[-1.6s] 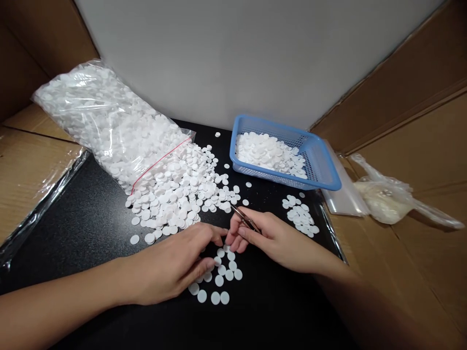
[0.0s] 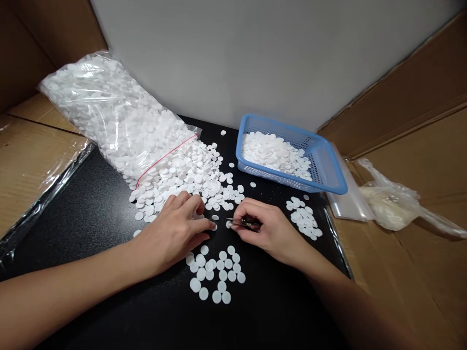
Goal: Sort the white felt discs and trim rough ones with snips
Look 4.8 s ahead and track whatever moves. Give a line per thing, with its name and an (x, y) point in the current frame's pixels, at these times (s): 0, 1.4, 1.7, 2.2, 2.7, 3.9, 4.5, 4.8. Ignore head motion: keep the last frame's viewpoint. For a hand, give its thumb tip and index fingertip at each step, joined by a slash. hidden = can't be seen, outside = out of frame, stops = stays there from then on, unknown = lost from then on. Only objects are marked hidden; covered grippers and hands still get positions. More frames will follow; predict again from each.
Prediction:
metal thread snips: (245, 224) (252, 216) (248, 224) (250, 222) (238, 234) (250, 214) (227, 227) (223, 233)
white felt disc: (229, 225) (229, 225) (227, 227) (222, 232) (222, 232) (217, 234) (212, 230) (212, 233)
left hand: (205, 230)/(214, 228) (201, 222)/(213, 220) (201, 222)/(218, 218) (196, 214)/(214, 215) (202, 231)/(222, 227) (223, 236)/(218, 226) (222, 233)/(221, 226) (222, 236)/(222, 231)
right hand: (238, 229)/(237, 232) (243, 216)/(238, 220) (239, 222)/(227, 226) (240, 224)/(228, 228) (229, 239)/(232, 241) (231, 215)/(225, 210) (234, 232)/(217, 210) (231, 233)/(211, 216)

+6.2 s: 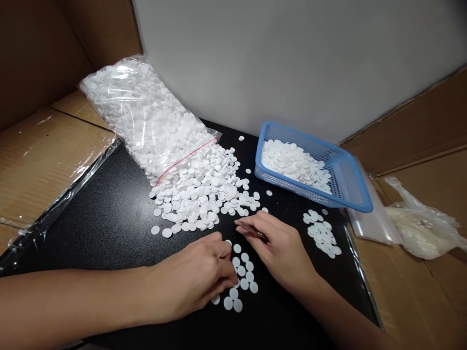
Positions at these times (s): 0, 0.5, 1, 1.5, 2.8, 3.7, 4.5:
metal thread snips: (252, 230) (245, 238) (244, 231) (247, 234) (250, 232) (259, 240) (279, 218)
left hand: (229, 280)/(233, 292) (199, 232)/(202, 224) (218, 222)/(216, 222) (220, 219)/(216, 213) (217, 215)/(219, 220) (223, 214)/(228, 220) (213, 220)/(235, 222)
right hand: (244, 228)/(236, 225) (230, 240)/(226, 241) (240, 228)/(236, 231) (243, 231)/(236, 235) (242, 229)/(231, 227) (252, 237)/(246, 239) (274, 217)/(264, 223)

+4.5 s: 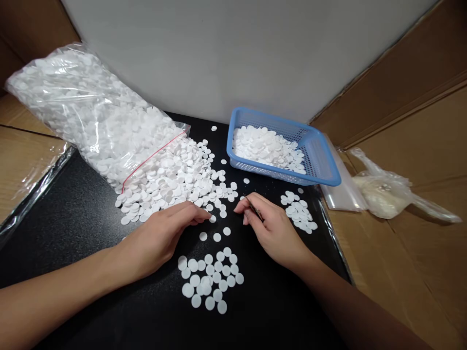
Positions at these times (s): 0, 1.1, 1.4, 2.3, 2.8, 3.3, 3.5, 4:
metal thread snips: (253, 209) (243, 226) (240, 233) (219, 227) (241, 219) (236, 223) (239, 217) (239, 220)
left hand: (186, 224)/(208, 222) (187, 223)/(206, 222) (186, 223)/(207, 222) (190, 214)/(197, 213) (195, 220)/(192, 216) (200, 227)/(199, 228) (201, 223)/(202, 222) (201, 222)/(202, 227)
right hand: (248, 209)/(239, 217) (240, 224)/(227, 229) (232, 230)/(225, 237) (222, 223)/(213, 226) (231, 221)/(229, 224) (228, 223)/(229, 229) (231, 218)/(227, 223) (228, 220)/(226, 225)

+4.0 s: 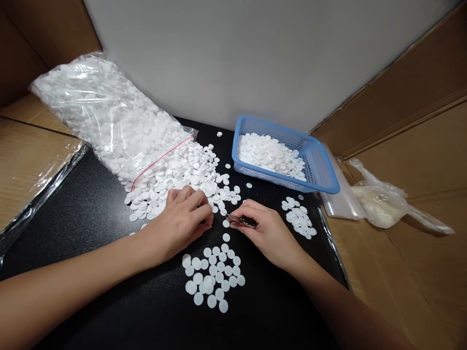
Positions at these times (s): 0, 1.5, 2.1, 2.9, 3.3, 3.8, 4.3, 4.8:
metal thread snips: (242, 221) (238, 216) (226, 223) (234, 227) (235, 227) (232, 239) (234, 216) (242, 220)
left hand: (206, 221)/(207, 226) (197, 227)/(208, 237) (193, 215)/(200, 217) (202, 220)/(197, 228) (185, 194)/(197, 199) (196, 213)/(198, 214) (205, 218)/(198, 224) (188, 201)/(195, 207)
right hand: (232, 221)/(230, 225) (229, 216)/(231, 219) (216, 228)/(225, 231) (225, 224)/(236, 236) (230, 226)/(217, 227) (223, 237)/(219, 243) (232, 218)/(228, 222) (231, 219)/(225, 221)

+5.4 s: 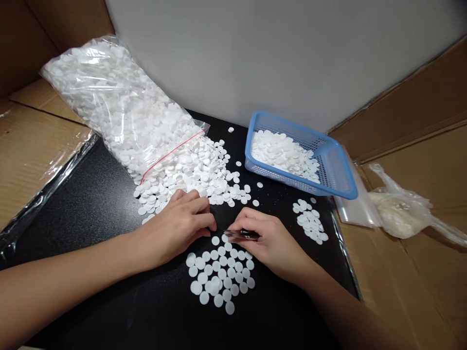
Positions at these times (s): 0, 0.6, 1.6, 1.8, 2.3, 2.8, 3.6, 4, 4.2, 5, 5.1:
metal thread snips: (242, 234) (238, 240) (245, 229) (235, 233) (248, 227) (246, 230) (218, 228) (237, 229) (242, 233) (242, 234) (235, 232)
left hand: (207, 227)/(212, 233) (192, 195)/(203, 205) (208, 216)/(199, 219) (202, 220)/(202, 219) (215, 229)/(213, 234) (202, 207)/(210, 216) (192, 209)/(199, 213) (198, 221)/(199, 224) (209, 227)/(212, 234) (201, 215)/(201, 220) (200, 217)/(201, 222)
right hand: (233, 234)/(227, 238) (244, 235)/(227, 244) (240, 227)/(235, 233) (230, 230)/(217, 226) (238, 223)/(232, 227) (239, 227)/(226, 227) (216, 227)/(204, 220) (223, 233)/(231, 238) (229, 235)/(231, 237) (231, 235)/(224, 239) (233, 232)/(214, 231)

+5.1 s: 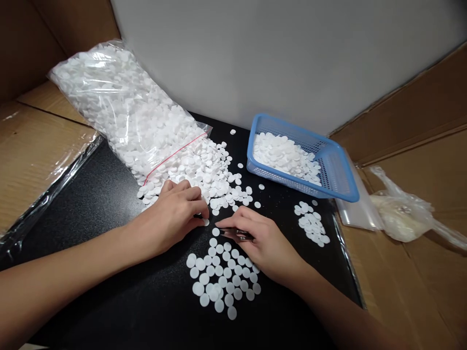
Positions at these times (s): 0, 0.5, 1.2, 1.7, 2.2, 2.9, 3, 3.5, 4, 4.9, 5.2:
metal thread snips: (237, 233) (252, 224) (240, 231) (210, 233) (236, 229) (242, 229) (240, 228) (244, 221) (237, 226) (215, 225) (229, 220)
left hand: (202, 218)/(203, 222) (206, 225)/(206, 232) (194, 204)/(199, 214) (185, 226)/(184, 233) (208, 226)/(209, 229) (206, 207)/(212, 212) (201, 207)/(205, 212) (209, 234)/(202, 239) (202, 226)/(205, 233) (186, 218)/(189, 221) (192, 226)/(194, 223)
right hand: (235, 233)/(217, 232) (241, 224)/(237, 229) (235, 229)/(221, 230) (211, 223)/(208, 226) (231, 234)/(231, 239) (239, 230)/(232, 235) (237, 229)/(228, 234) (240, 224)/(227, 224) (238, 229)/(222, 233) (210, 225)/(208, 230) (214, 225)/(223, 235)

